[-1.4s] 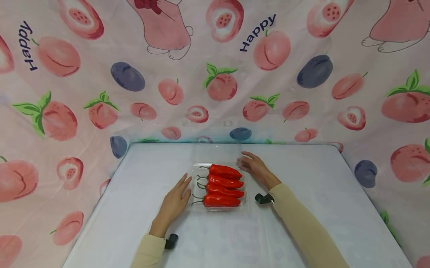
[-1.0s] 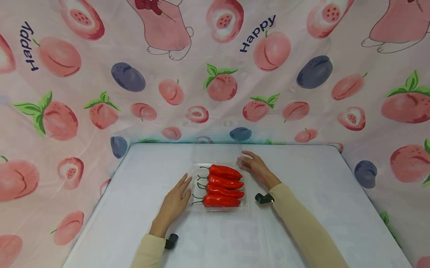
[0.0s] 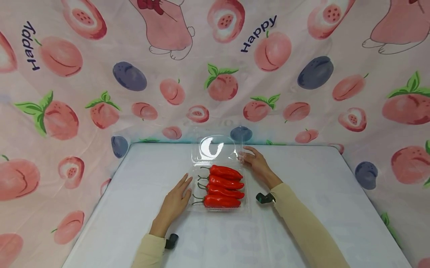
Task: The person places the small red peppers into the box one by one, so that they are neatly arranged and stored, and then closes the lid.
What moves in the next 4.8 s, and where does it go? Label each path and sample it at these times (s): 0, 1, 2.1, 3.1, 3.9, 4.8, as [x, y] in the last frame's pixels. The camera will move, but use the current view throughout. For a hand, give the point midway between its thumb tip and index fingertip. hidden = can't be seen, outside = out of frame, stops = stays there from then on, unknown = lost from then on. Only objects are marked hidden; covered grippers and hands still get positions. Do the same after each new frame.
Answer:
right hand: [245, 151] [245, 151] [246, 154] [247, 154] [247, 151] [252, 139]

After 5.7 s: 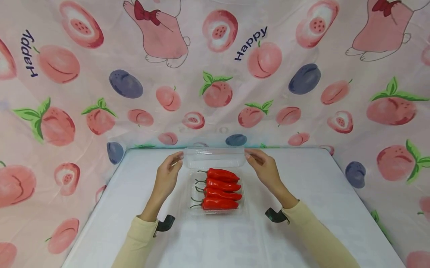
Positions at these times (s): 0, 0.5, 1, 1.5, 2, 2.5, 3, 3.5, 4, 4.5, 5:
left hand: [184, 156] [184, 161] [185, 167] [185, 171] [188, 173] [190, 179] [190, 184] [191, 186] [190, 189] stops
right hand: [248, 154] [248, 158] [248, 165] [247, 170] [247, 172] [247, 177] [247, 182] [247, 185] [247, 187] stops

